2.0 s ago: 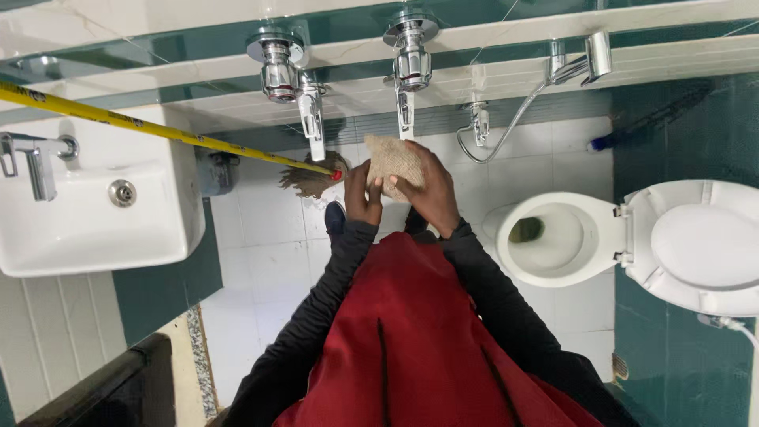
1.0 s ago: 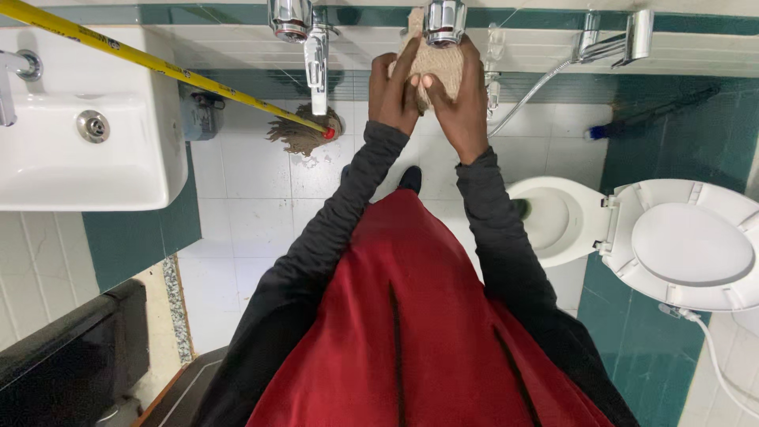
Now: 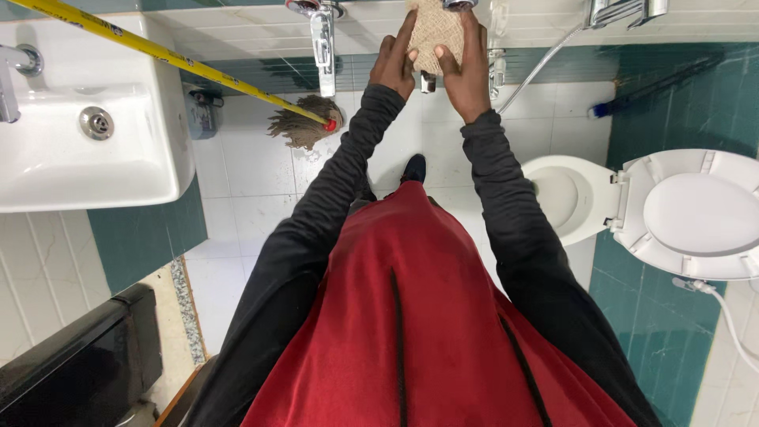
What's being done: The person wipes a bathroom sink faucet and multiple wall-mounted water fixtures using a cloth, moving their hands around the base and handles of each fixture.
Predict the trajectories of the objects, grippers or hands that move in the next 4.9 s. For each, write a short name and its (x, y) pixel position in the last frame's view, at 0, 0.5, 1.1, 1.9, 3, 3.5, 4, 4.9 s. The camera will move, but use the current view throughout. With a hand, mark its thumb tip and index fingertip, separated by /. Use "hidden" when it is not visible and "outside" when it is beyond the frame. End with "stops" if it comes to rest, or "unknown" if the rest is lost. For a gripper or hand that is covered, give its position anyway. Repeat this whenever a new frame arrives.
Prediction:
beige knitted cloth: (434, 36) (441, 99) (442, 85) (472, 14) (450, 25) (497, 8) (473, 23) (481, 19)
left hand: (408, 57)/(410, 12) (415, 116)/(418, 86) (409, 107)/(426, 64) (432, 19)/outside (416, 61)/(415, 10) (440, 43)/outside (441, 66)/(440, 12) (449, 65)/(449, 11)
right hand: (438, 50)/(464, 7) (442, 117)/(461, 76) (437, 98)/(464, 63) unknown

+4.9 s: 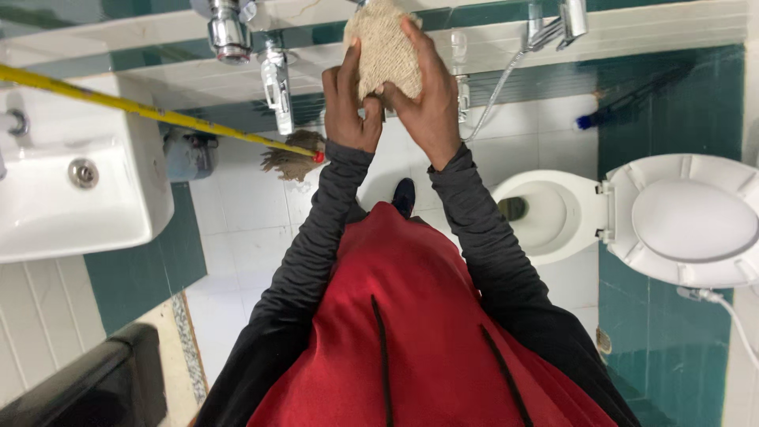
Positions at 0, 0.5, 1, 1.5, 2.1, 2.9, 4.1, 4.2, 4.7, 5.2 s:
beige knitted cloth: (384, 52) (415, 208) (569, 82) (574, 61) (557, 38) (522, 77) (479, 91) (473, 96) (458, 120) (439, 119)
left hand: (368, 94)/(354, 48) (404, 213)/(401, 187) (519, 115)/(539, 68) (536, 92)/(557, 57) (521, 74)/(541, 32) (495, 89)/(515, 64) (455, 109)/(468, 76) (453, 115)/(463, 84) (439, 137)/(445, 107) (424, 135)/(424, 114)
right hand: (385, 84)/(410, 23) (409, 211)/(423, 183) (554, 112)/(607, 64) (565, 85)/(610, 37) (546, 75)/(586, 28) (509, 87)/(561, 63) (474, 101)/(487, 74) (471, 107)/(480, 82) (458, 129)/(474, 106) (445, 122)/(450, 101)

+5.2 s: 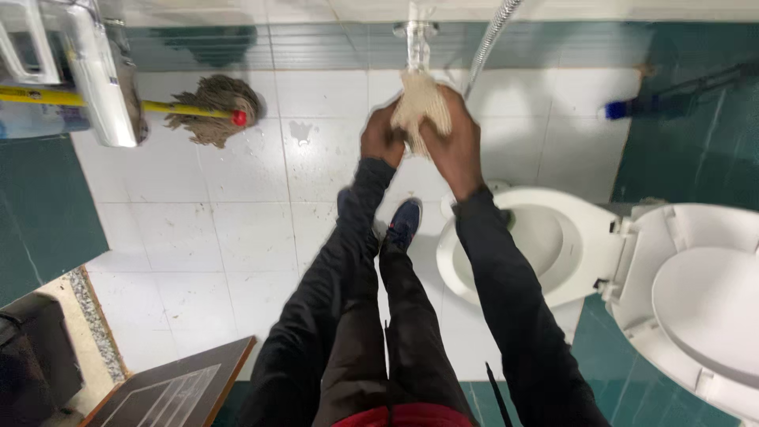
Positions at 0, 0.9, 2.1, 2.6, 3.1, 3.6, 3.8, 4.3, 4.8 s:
beige knitted cloth: (420, 109) (424, 132) (415, 126) (423, 56) (434, 147) (425, 84) (433, 150) (429, 370) outside
left hand: (395, 128)/(399, 93) (397, 155)/(402, 117) (391, 144)/(395, 116) (399, 76)/(396, 39) (405, 160)/(409, 129) (406, 108)/(408, 81) (424, 164)/(422, 150) (414, 332)/(408, 314) outside/(264, 368)
right hand: (424, 119)/(438, 83) (427, 142)/(441, 102) (415, 137)/(435, 93) (408, 79)/(447, 27) (429, 162)/(449, 127) (420, 106)/(447, 68) (434, 171)/(451, 134) (446, 404)/(446, 368) outside/(325, 371)

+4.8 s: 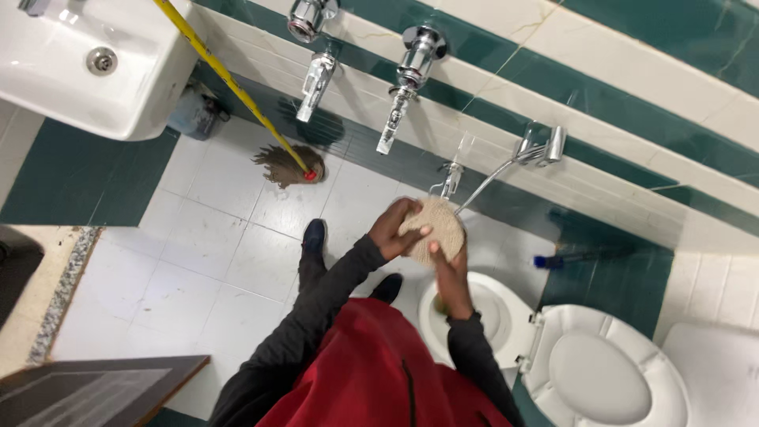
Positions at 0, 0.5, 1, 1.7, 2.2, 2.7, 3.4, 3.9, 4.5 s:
beige knitted cloth: (433, 230) (476, 49) (469, 100) (477, 87) (490, 52) (483, 99) (462, 123) (461, 106) (467, 107)
left hand: (428, 231)/(421, 212) (458, 59)/(470, 23) (436, 112)/(461, 72) (446, 101)/(456, 68) (462, 53)/(470, 17) (455, 104)/(466, 72) (442, 122)/(455, 96) (444, 111)/(450, 89) (441, 115)/(451, 91)
right hand: (435, 242)/(451, 213) (470, 52)/(510, 35) (468, 102)/(501, 88) (472, 93)/(504, 67) (482, 55)/(523, 28) (479, 105)/(514, 82) (461, 123)/(485, 110) (458, 109)/(486, 89) (463, 118)/(490, 94)

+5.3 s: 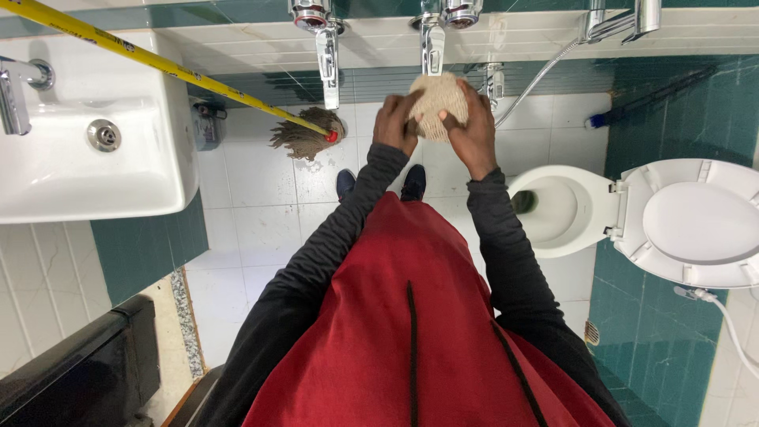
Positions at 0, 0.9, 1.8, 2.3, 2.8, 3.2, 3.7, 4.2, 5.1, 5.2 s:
beige knitted cloth: (438, 106) (440, 51) (347, 116) (289, 8) (301, 39) (294, 6) outside (299, 63) (290, 7) (291, 7)
left hand: (415, 118)/(420, 90) (410, 72)/(418, 31) (324, 145)/(307, 111) (265, 36)/outside (277, 68)/(261, 21) (268, 38)/outside (244, 32)/outside (270, 73)/(266, 37) (266, 32)/outside (265, 25)/outside
right hand: (441, 114)/(460, 77) (438, 64)/(464, 24) (356, 130)/(373, 71) (269, 26)/outside (304, 56)/(328, 1) (285, 25)/outside (271, 21)/outside (294, 78)/(316, 18) (281, 31)/outside (273, 26)/outside

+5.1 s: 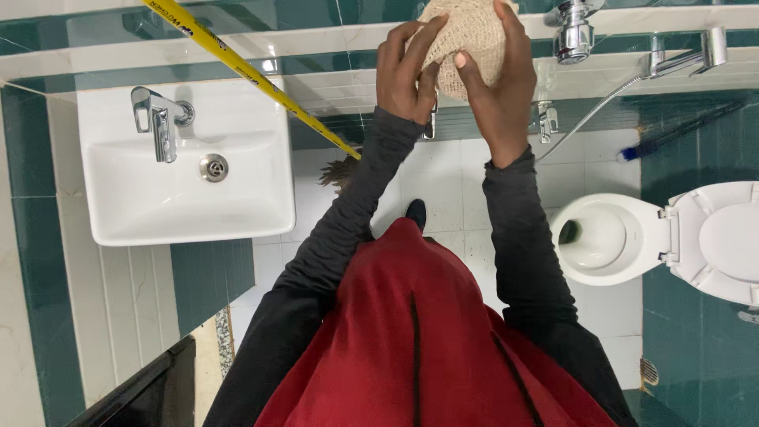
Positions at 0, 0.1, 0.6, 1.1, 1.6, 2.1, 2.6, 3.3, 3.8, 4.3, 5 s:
beige knitted cloth: (465, 45) (457, 45) (445, 119) (426, 104) (442, 97) (444, 145) (444, 126) (383, 202) (102, 127) (163, 178) (164, 162)
left hand: (428, 65)/(435, 25) (420, 60)/(431, 19) (423, 131)/(427, 105) (410, 116)/(411, 93) (425, 109)/(425, 83) (424, 153)/(425, 130) (428, 140)/(424, 114) (374, 208)/(368, 185) (101, 148)/(67, 124) (159, 197)/(137, 167) (156, 173)/(136, 145)
right hand: (457, 63)/(495, 13) (445, 60)/(483, 8) (441, 124)/(465, 90) (421, 113)/(440, 85) (438, 107)/(458, 75) (441, 148)/(453, 118) (437, 139)/(455, 107) (369, 200)/(375, 188) (110, 143)/(110, 95) (157, 189)/(162, 150) (152, 166)/(144, 128)

